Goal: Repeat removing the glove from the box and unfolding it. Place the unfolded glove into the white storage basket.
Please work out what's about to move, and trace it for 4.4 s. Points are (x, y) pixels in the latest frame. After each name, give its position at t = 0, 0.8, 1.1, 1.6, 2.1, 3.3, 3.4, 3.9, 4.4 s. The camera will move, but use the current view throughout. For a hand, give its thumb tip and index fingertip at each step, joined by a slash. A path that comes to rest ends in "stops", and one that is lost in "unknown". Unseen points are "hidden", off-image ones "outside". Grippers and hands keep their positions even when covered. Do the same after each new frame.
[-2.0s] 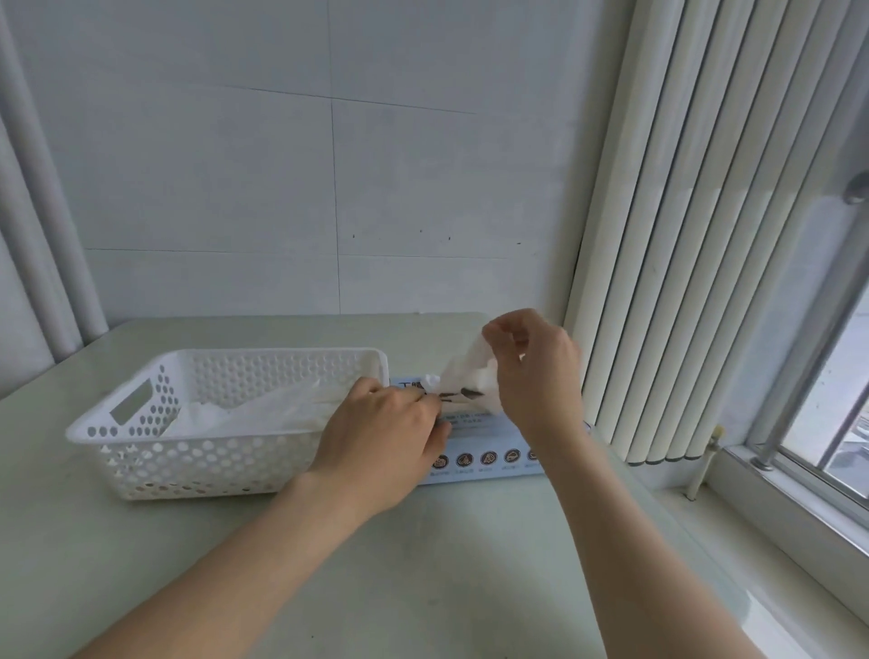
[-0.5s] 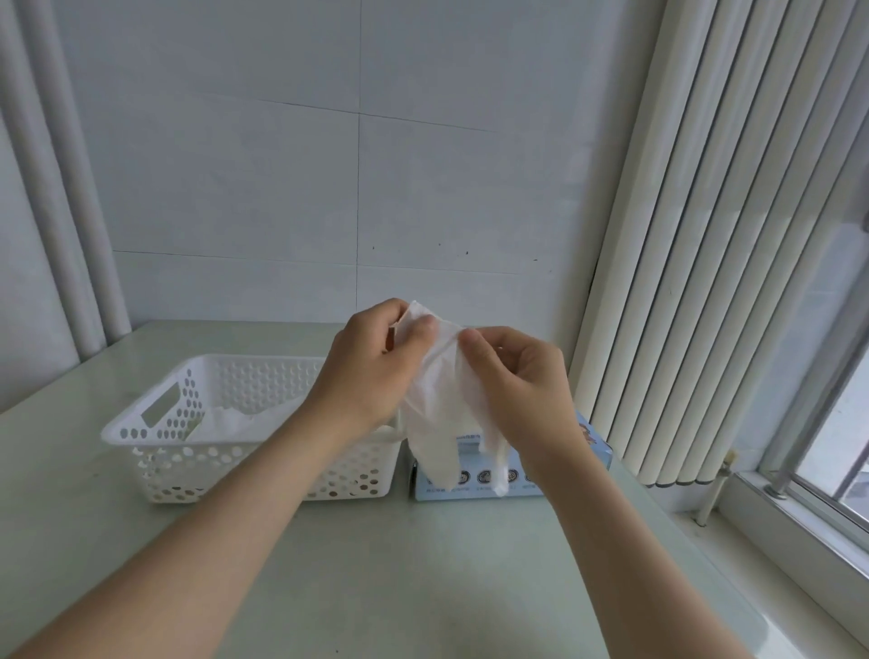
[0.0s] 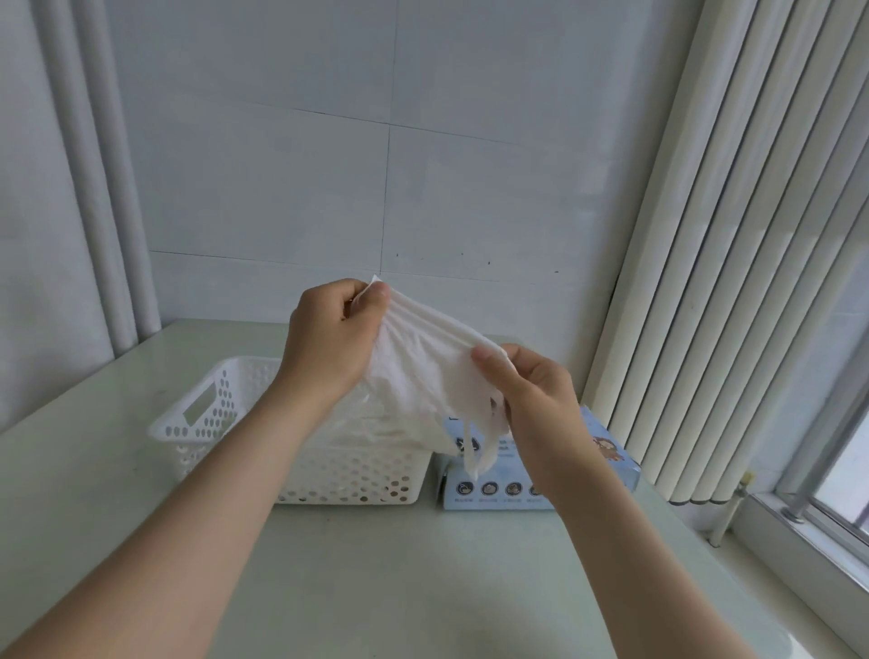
white disposable glove: (428, 374) (331, 425) (336, 426) (350, 426) (321, 421) stops
left hand: (380, 282)/(347, 328) (263, 372)/(248, 362) (262, 386)/(254, 370) (326, 423)/(297, 424) (460, 384)/(456, 399) (522, 472)/(504, 407) (521, 469)/(500, 406) (497, 440)/(477, 449) (488, 454)/(512, 424)
right hand: (480, 353)/(473, 374) (361, 407)/(375, 396) (374, 395)/(361, 375) (389, 400)/(401, 406) (512, 383)/(491, 378) (561, 351)/(558, 376) (579, 345)/(571, 373) (551, 357)/(557, 373) (541, 366)/(535, 368)

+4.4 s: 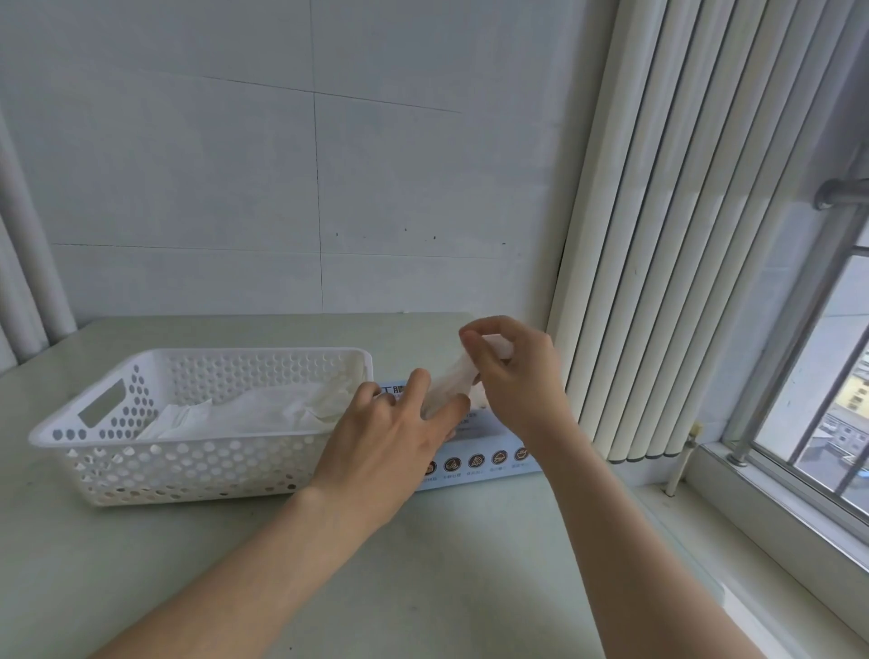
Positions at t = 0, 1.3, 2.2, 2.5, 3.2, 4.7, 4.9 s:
white disposable glove: (459, 378) (503, 344) (378, 368) (344, 367) (240, 395) (244, 411) (244, 411)
left hand: (423, 429)/(444, 396) (451, 400)/(450, 415) (364, 307)/(373, 316) (333, 305)/(317, 319) (167, 354)/(170, 351) (448, 432)/(471, 401) (458, 462)/(460, 415)
right hand: (469, 334)/(463, 337) (537, 315)/(545, 285) (446, 345)/(430, 325) (421, 335)/(402, 352) (311, 358)/(310, 366) (450, 421)/(458, 376) (505, 398)/(482, 373)

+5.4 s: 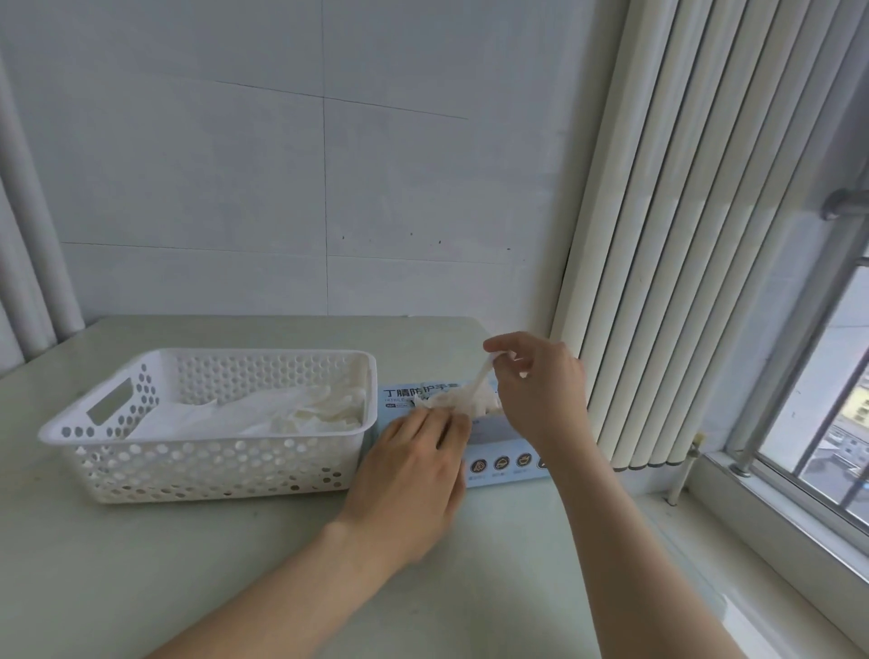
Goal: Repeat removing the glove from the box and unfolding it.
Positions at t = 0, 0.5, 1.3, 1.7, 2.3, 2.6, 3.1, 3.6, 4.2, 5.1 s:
white disposable glove: (472, 391) (479, 387) (478, 389) (472, 389) (502, 363) (512, 346) (489, 376) (461, 399) (418, 419) (328, 356)
left hand: (459, 460)/(458, 423) (458, 460)/(459, 420) (461, 469)/(446, 409) (456, 469)/(451, 406) (463, 464)/(451, 398) (463, 453)/(444, 419) (409, 363)/(434, 353) (447, 362)/(450, 330) (385, 292)/(383, 323) (269, 257)/(268, 276)
right hand: (511, 354)/(485, 344) (562, 358)/(540, 338) (505, 391)/(479, 363) (470, 365)/(465, 371) (555, 326)/(540, 344) (571, 307)/(546, 327) (528, 297)/(527, 359) (472, 331)/(443, 334) (448, 346)/(454, 380) (383, 318)/(384, 333)

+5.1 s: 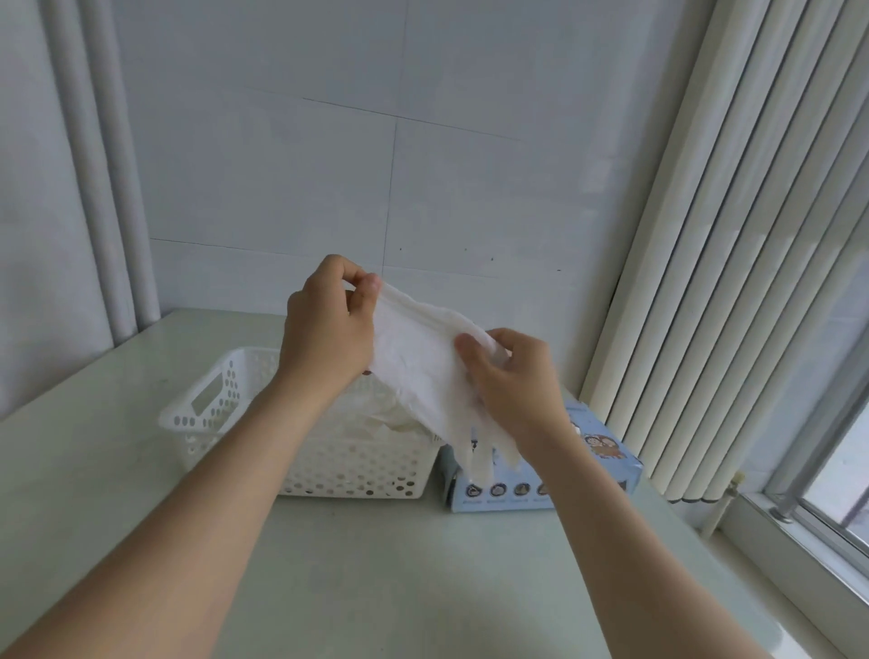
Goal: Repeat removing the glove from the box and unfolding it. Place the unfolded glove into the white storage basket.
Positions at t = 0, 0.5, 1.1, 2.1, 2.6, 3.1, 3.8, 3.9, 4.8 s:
white disposable glove: (428, 374) (329, 389) (328, 417) stops
white disposable glove: hidden hidden hidden (502, 425) (511, 426) (531, 410) (577, 379) (582, 363) (501, 395)
left hand: (370, 274)/(364, 291) (251, 340)/(242, 328) (260, 378)/(268, 341) (506, 437)/(486, 427) (519, 460)/(491, 430) (519, 468)/(495, 422) (521, 466)/(498, 420) (521, 467)/(500, 418) (491, 345)/(489, 347)
right hand: (465, 338)/(464, 352) (351, 364)/(381, 369) (381, 394)/(352, 390) (520, 419)/(505, 415) (508, 424)/(508, 420) (562, 366)/(557, 374) (673, 335)/(655, 349) (677, 334)/(655, 343) (516, 373)/(516, 350)

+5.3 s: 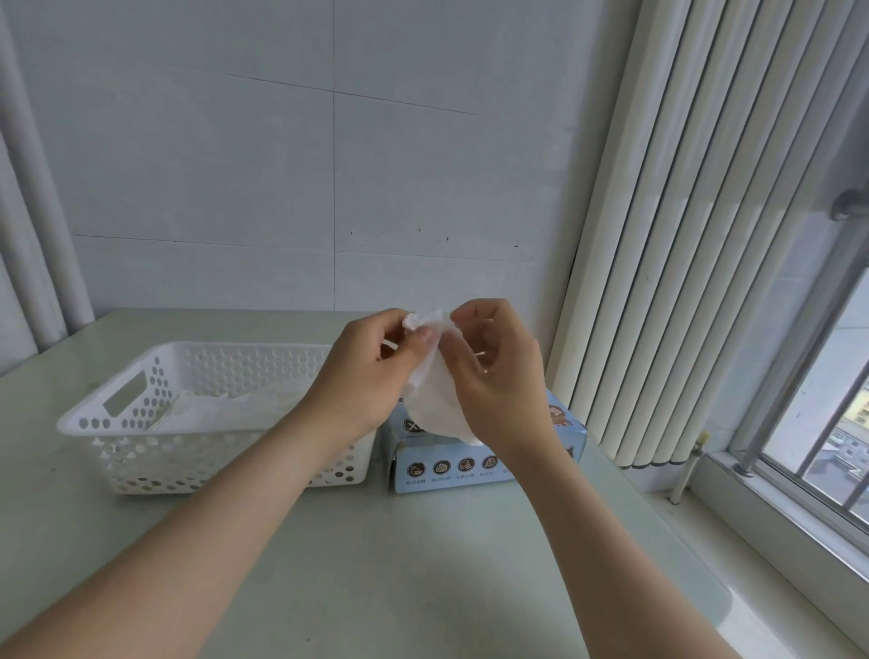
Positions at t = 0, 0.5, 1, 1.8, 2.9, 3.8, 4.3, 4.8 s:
white disposable glove: (434, 383) (411, 367) (435, 408) (362, 338) (191, 390) (200, 395) (280, 374) (224, 399)
left hand: (427, 323)/(440, 340) (382, 315)/(409, 319) (375, 304)/(384, 319) (347, 262)/(346, 293) (186, 355)/(173, 356) (245, 433)/(234, 409) (331, 381)/(344, 414) (408, 369)/(417, 383)
right hand: (449, 333)/(457, 321) (439, 362)/(453, 356) (427, 359)/(448, 389) (460, 325)/(457, 308) (320, 375)/(316, 346) (356, 394)/(341, 407) (427, 353)/(391, 348) (465, 388)/(448, 387)

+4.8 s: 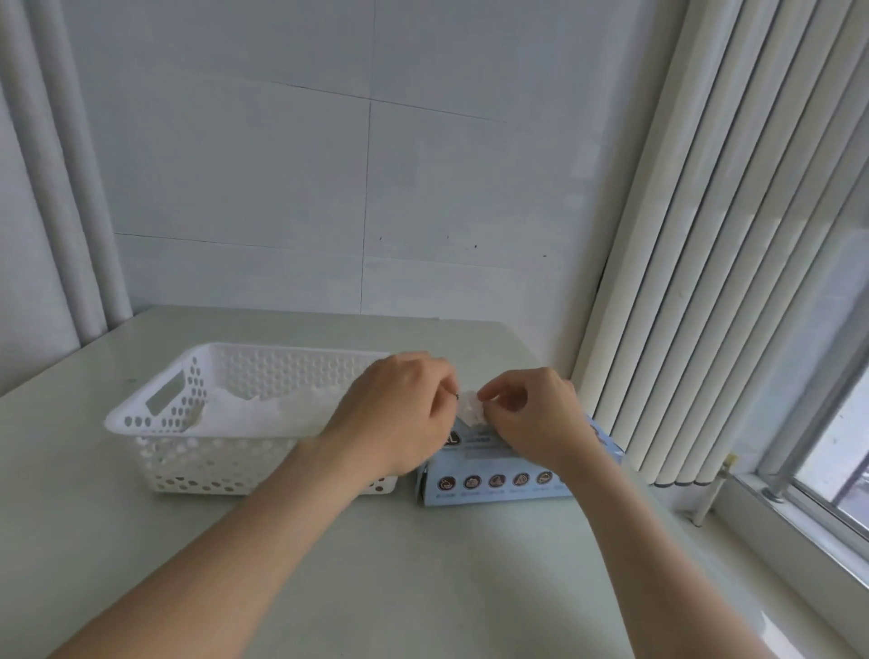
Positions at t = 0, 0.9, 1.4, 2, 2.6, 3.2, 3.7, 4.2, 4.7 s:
white disposable glove: (470, 408) (533, 373) (523, 342) (457, 370) (455, 380) (452, 383) (445, 375) (416, 355) (338, 374)
left hand: (443, 381)/(450, 396) (477, 434)/(463, 424) (493, 402)/(482, 376) (438, 309)/(435, 347) (459, 306)/(444, 321) (411, 294)/(423, 327) (373, 293)/(390, 310) (333, 265)/(354, 277) (239, 313)/(242, 317)
right hand: (497, 402)/(479, 400) (602, 328)/(592, 322) (580, 310)/(569, 304) (434, 398)/(470, 350) (500, 347)/(479, 350) (510, 340)/(495, 324) (527, 336)/(514, 317) (471, 335)/(457, 349) (375, 338)/(385, 353)

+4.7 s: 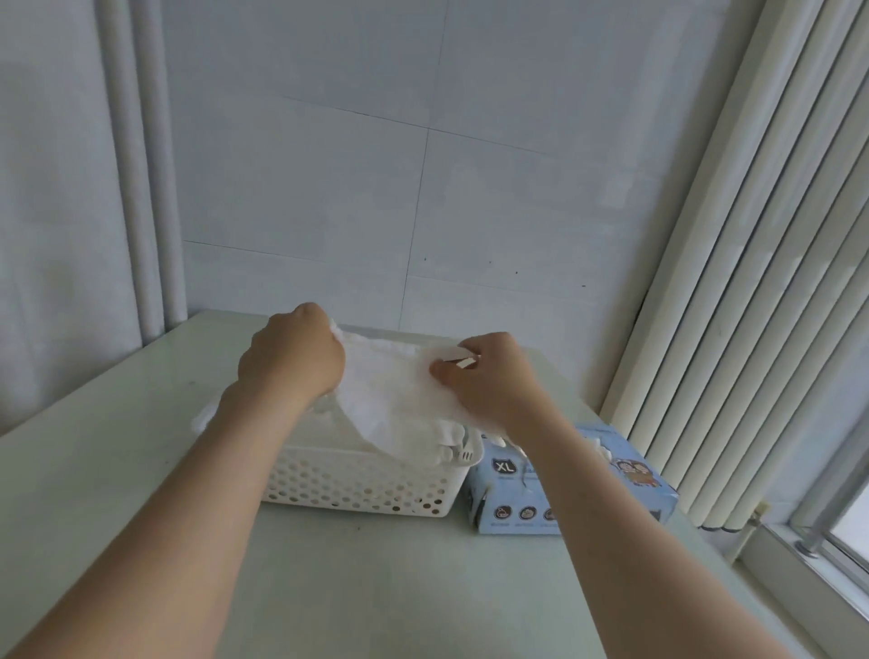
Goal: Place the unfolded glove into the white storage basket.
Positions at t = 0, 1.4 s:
white disposable glove: (401, 394) (366, 431)
left hand: (314, 330)/(313, 332) (335, 441)/(324, 423)
right hand: (439, 363)/(447, 377) (408, 444)/(395, 441)

